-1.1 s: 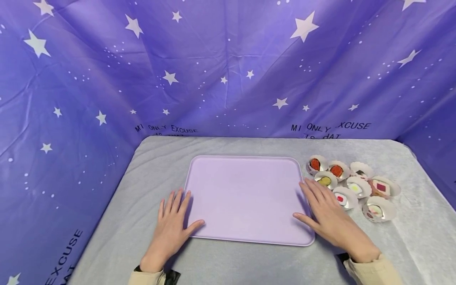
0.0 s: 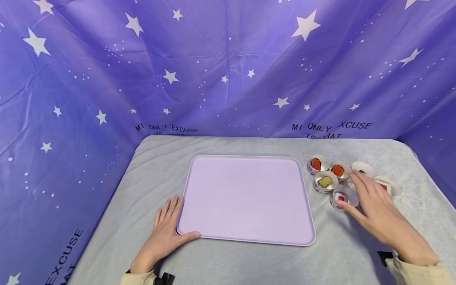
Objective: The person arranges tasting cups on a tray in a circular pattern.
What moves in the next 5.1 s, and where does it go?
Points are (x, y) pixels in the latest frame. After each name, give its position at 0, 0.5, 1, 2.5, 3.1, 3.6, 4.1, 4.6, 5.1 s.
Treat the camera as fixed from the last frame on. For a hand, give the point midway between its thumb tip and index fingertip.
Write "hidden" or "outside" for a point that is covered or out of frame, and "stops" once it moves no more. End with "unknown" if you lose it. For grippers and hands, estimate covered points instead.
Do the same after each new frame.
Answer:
paper cup with pink and green sushi roll: (380, 209) (380, 209) (380, 209) (378, 211) (381, 208) (376, 204) (357, 199) (331, 190) (312, 181)
right hand: (348, 188) (375, 188) (386, 196) (378, 212) (382, 207) (377, 200) (356, 196) (330, 189) (311, 180)

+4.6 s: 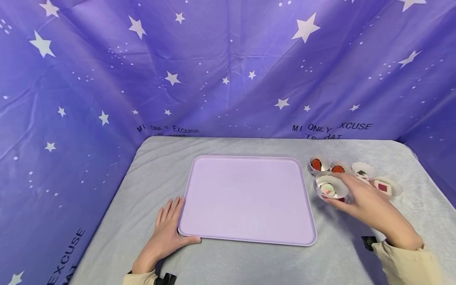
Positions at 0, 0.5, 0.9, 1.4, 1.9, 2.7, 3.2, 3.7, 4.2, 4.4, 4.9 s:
paper cup with pink and green sushi roll: (331, 189) (312, 180) (298, 175) (280, 169) (269, 166) (263, 164) stops
right hand: (330, 189) (311, 180) (298, 175) (280, 170) (270, 167) (265, 164) (262, 164) (263, 162) (266, 161) (270, 162) (286, 166)

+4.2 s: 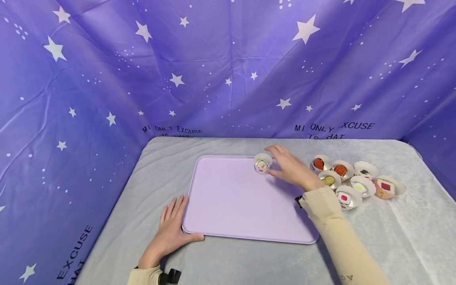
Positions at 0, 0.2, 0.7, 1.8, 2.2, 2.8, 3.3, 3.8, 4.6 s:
right hand: (268, 161) (272, 161) (288, 165) (329, 180) (343, 189) (359, 200) (360, 203) (357, 202) (349, 197)

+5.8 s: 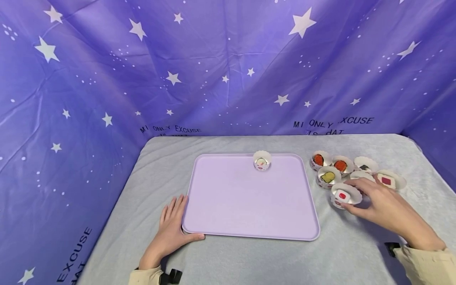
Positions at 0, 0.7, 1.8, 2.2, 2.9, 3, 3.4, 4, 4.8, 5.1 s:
paper cup with red-centered sushi roll: (346, 196) (327, 184) (286, 172) (279, 170) stops
right hand: (347, 196) (326, 183) (288, 171) (281, 169) (279, 170) (280, 170) (284, 169) (298, 169) (321, 171) (332, 173)

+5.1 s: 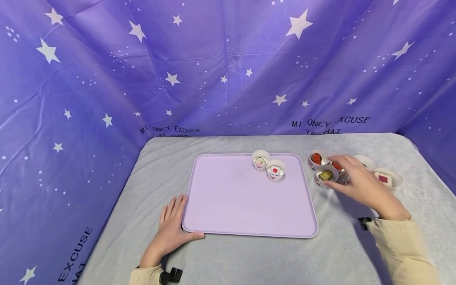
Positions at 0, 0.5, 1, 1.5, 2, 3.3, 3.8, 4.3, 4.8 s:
right hand: (330, 171) (344, 174) (358, 176) (360, 178) (359, 178) (357, 180) (357, 181) (361, 184) (362, 185)

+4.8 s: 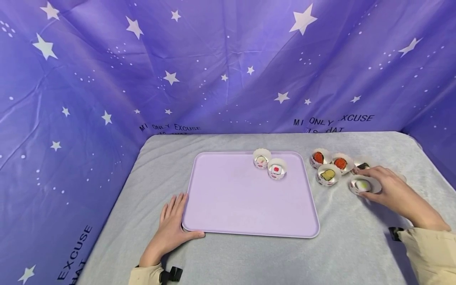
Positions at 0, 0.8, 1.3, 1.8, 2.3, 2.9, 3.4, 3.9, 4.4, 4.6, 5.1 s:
paper cup with lime-centered sushi roll: (364, 186) (363, 185) (358, 180) (342, 174) (323, 175) (302, 177) (291, 182) (285, 185) (282, 186) stops
right hand: (365, 185) (360, 182) (356, 178) (338, 172) (319, 176) (300, 177) (289, 183) (284, 186) (281, 188) stops

